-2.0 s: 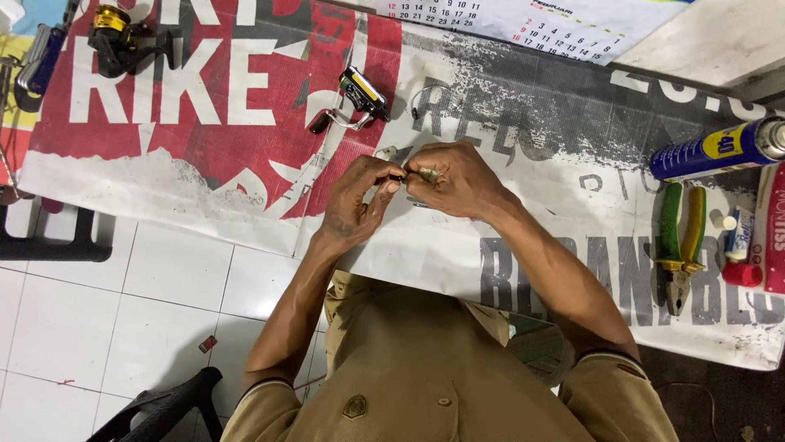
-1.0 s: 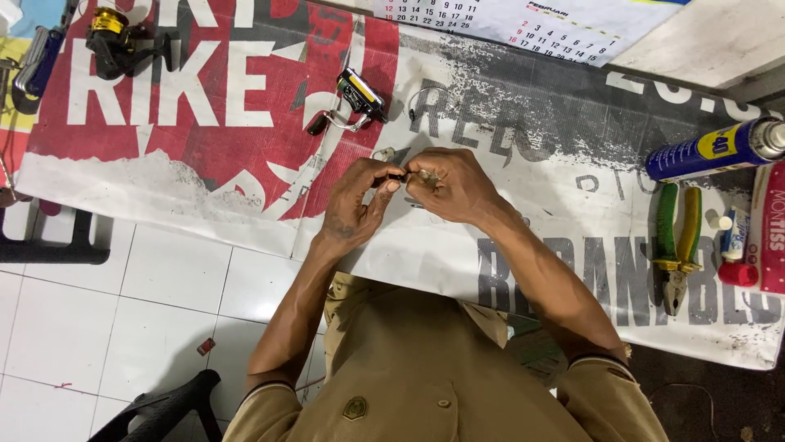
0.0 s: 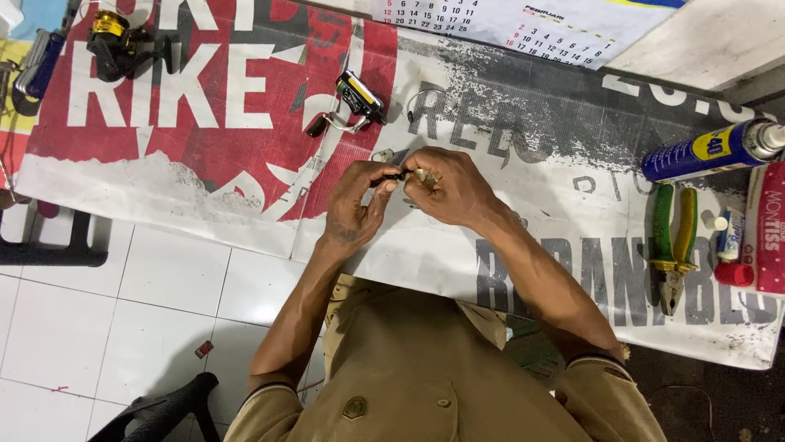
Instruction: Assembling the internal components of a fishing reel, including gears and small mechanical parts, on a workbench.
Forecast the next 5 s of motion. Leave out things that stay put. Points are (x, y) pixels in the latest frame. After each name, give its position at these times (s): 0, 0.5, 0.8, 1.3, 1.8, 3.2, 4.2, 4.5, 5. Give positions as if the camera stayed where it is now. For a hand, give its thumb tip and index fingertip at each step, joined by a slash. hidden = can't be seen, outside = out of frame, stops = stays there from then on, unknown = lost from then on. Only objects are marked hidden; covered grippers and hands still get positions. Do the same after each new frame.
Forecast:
small black reel part: (397, 176) (396, 176) (398, 172) (391, 169) (394, 158) (393, 159) (388, 155) (392, 156) (397, 157)
crumpled white tissue: (424, 178) (421, 174) (420, 176) (424, 167) (430, 156) (428, 151) (431, 179) (430, 169) (436, 166)
left hand: (390, 179)/(397, 168) (390, 182)/(394, 169) (392, 182)/(389, 168) (390, 182)/(388, 162) (384, 171)/(389, 154) (380, 174)/(386, 156) (384, 168)/(382, 147) (393, 172)/(384, 142) (395, 172)/(387, 139)
right hand: (405, 178)/(408, 176) (404, 175)/(406, 175) (408, 175)/(406, 174) (405, 161)/(397, 157) (411, 158)/(397, 131) (412, 159)/(400, 144) (423, 160)/(410, 155) (403, 165)/(395, 149) (408, 163)/(398, 151)

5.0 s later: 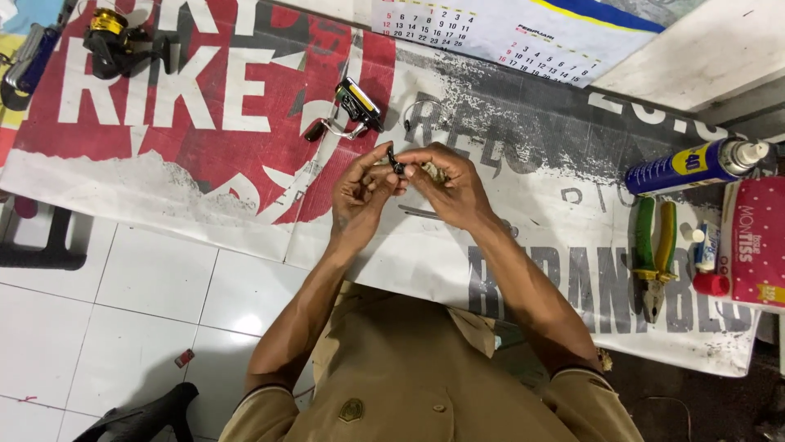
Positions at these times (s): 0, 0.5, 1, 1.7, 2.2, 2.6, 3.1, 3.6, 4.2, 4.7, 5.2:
small black reel part: (395, 162) (389, 167) (392, 163) (388, 180) (391, 171) (391, 176) (381, 183) (374, 171) (376, 164) (386, 168) (387, 167)
crumpled white tissue: (433, 172) (428, 175) (426, 162) (410, 172) (438, 157) (419, 171) (402, 183) (429, 163) (433, 162) (432, 155) (420, 158)
left hand: (393, 177)/(386, 144) (383, 170)/(386, 148) (383, 170)/(385, 163) (387, 180)/(390, 176) (380, 178)/(383, 171) (377, 180)/(378, 173) (372, 183)/(373, 180) (361, 177)/(363, 170) (364, 170)/(365, 164) (373, 173)/(373, 166) (373, 170)/(379, 164)
right hand: (406, 168)/(396, 156) (401, 168)/(391, 155) (423, 161)/(410, 142) (403, 169)/(399, 156) (439, 152)/(435, 139) (419, 169)/(409, 155) (396, 179)/(389, 169) (439, 176)/(421, 148) (439, 164)/(423, 163) (424, 167)/(416, 154) (409, 164)/(401, 155)

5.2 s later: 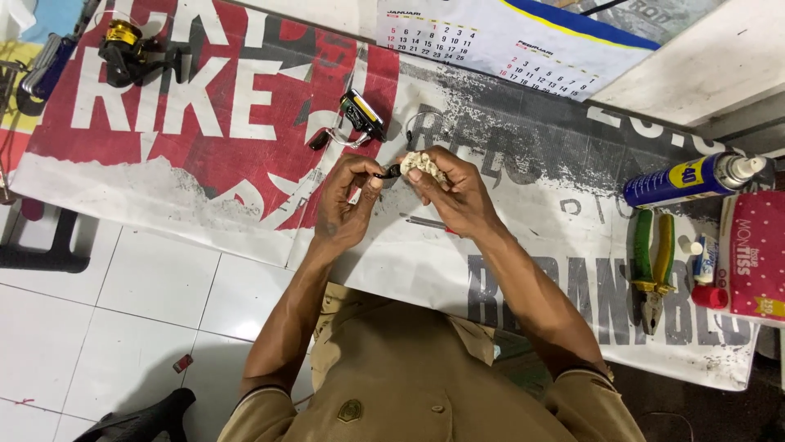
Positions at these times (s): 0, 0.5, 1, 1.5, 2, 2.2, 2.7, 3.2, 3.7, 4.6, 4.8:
small black reel part: (389, 173) (378, 169) (389, 177) (389, 181) (379, 171) (381, 174) (367, 192) (338, 177) (357, 184) (362, 192) (364, 189)
crumpled white tissue: (421, 166) (431, 158) (419, 175) (418, 177) (428, 174) (428, 180) (466, 206) (474, 197) (464, 203) (451, 214) (447, 217)
left hand: (375, 176)/(381, 170) (367, 174)/(368, 170) (380, 180)/(382, 175) (384, 183)/(388, 176) (368, 173)/(372, 163) (370, 174)/(375, 164) (366, 196)/(375, 186) (335, 178)/(335, 159) (355, 190)/(355, 167) (362, 198)/(362, 179) (361, 196)/(364, 177)
right hand: (410, 171)/(403, 162) (424, 166)/(422, 128) (414, 176)/(405, 161) (408, 179)/(401, 173) (422, 176)/(411, 162) (419, 179)/(407, 158) (457, 209)/(446, 204) (472, 198)/(461, 199) (460, 203)/(444, 201) (448, 213)/(434, 212) (446, 217)/(432, 215)

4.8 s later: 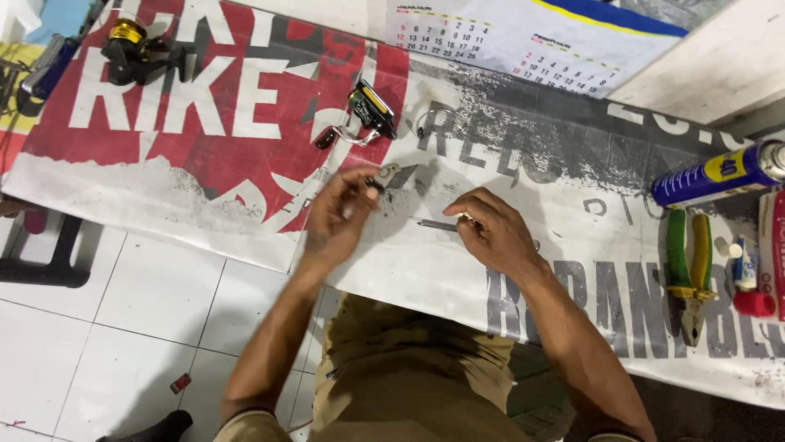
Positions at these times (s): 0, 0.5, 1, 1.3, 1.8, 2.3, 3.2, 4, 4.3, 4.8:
small black reel part: (375, 185) (328, 60) (329, 88) (334, 97) (339, 113) (337, 125) (359, 114) (368, 131) stops
crumpled white tissue: (465, 217) (461, 219) (460, 215) (459, 207) (424, 143) (414, 133) (400, 150) stops
left hand: (372, 193)/(375, 173) (325, 61)/(329, 50) (329, 94)/(336, 84) (330, 103)/(340, 97) (338, 121)/(346, 109) (335, 125)/(341, 117) (352, 123)/(354, 103) (361, 131)/(366, 115) stops
right hand: (463, 218)/(448, 215) (462, 220)/(446, 213) (463, 213)/(449, 214) (462, 209)/(448, 213) (398, 148)/(406, 132) (388, 133)/(395, 119) (375, 143)/(373, 123) stops

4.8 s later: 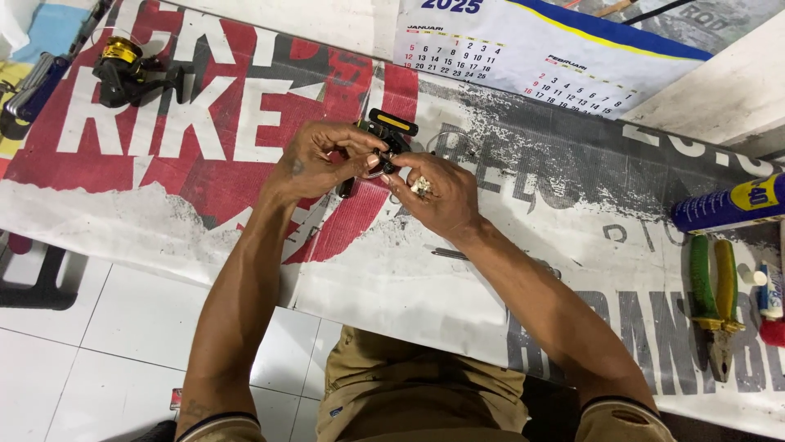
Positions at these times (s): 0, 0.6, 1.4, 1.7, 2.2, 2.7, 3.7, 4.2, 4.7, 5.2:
small black reel part: (384, 161) (385, 159) (397, 153) (401, 151) (407, 151) (409, 156) (406, 156) (403, 155) stops
crumpled white tissue: (421, 185) (418, 190) (436, 176) (437, 176) (440, 176) (441, 177) (444, 165) (447, 170) (442, 176) (441, 177)
left hand: (378, 162)/(382, 144) (376, 161)/(385, 147) (390, 157)/(387, 146) (390, 154)/(396, 145) (397, 162)/(401, 158) (404, 171)/(403, 168) (400, 162)/(402, 159) (389, 150)/(389, 165) (390, 161)/(392, 148) (393, 142)/(404, 139)
right hand: (391, 178)/(395, 154) (383, 183)/(391, 168) (406, 159)/(405, 145) (405, 157)/(404, 141) (410, 157)/(408, 139) (413, 163)/(411, 140) (416, 160)/(410, 149) (414, 158)/(411, 140) (406, 164)/(408, 142) (407, 164)/(413, 146)

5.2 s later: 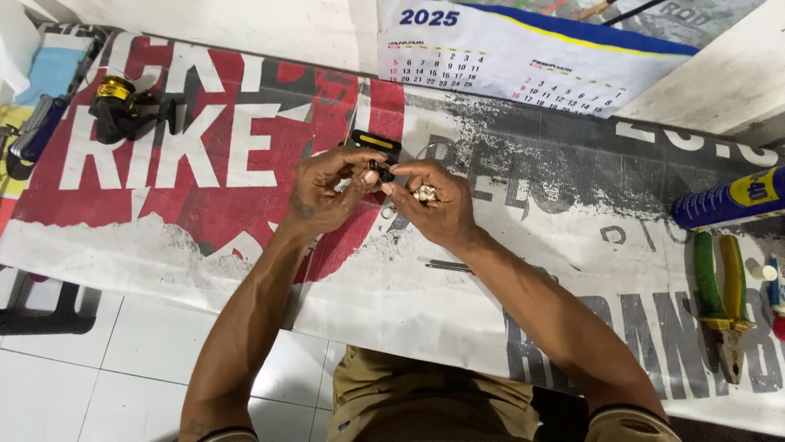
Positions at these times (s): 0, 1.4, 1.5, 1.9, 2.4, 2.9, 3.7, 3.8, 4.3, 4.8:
small black reel part: (381, 172) (329, 123) (322, 122) (320, 131) (324, 137) (382, 196) (359, 188) (363, 191) (390, 210) (395, 212)
crumpled white tissue: (424, 193) hidden hidden hidden hidden (426, 212) (437, 217) (439, 218) (431, 229) (436, 228)
screwdriver with red and clear handle: (461, 268) (494, 268) (537, 252) (591, 260) (664, 271) stops
left hand: (372, 163)/(383, 159) (315, 123)/(316, 112) (308, 122)/(311, 111) (309, 134)/(309, 126) (310, 137)/(317, 120) (378, 194)/(389, 177) (356, 188)/(359, 170) (361, 193)/(365, 175) (389, 213)/(387, 201) (399, 224)/(397, 202)
right hand: (390, 182)/(394, 164) (496, 268)/(500, 268) (522, 252)/(525, 246) (644, 252)/(659, 265) (538, 240)/(550, 223) (401, 210)/(399, 196) (428, 206)/(411, 186) (412, 214)/(409, 189) (403, 221)/(402, 201) (403, 220)/(404, 206)

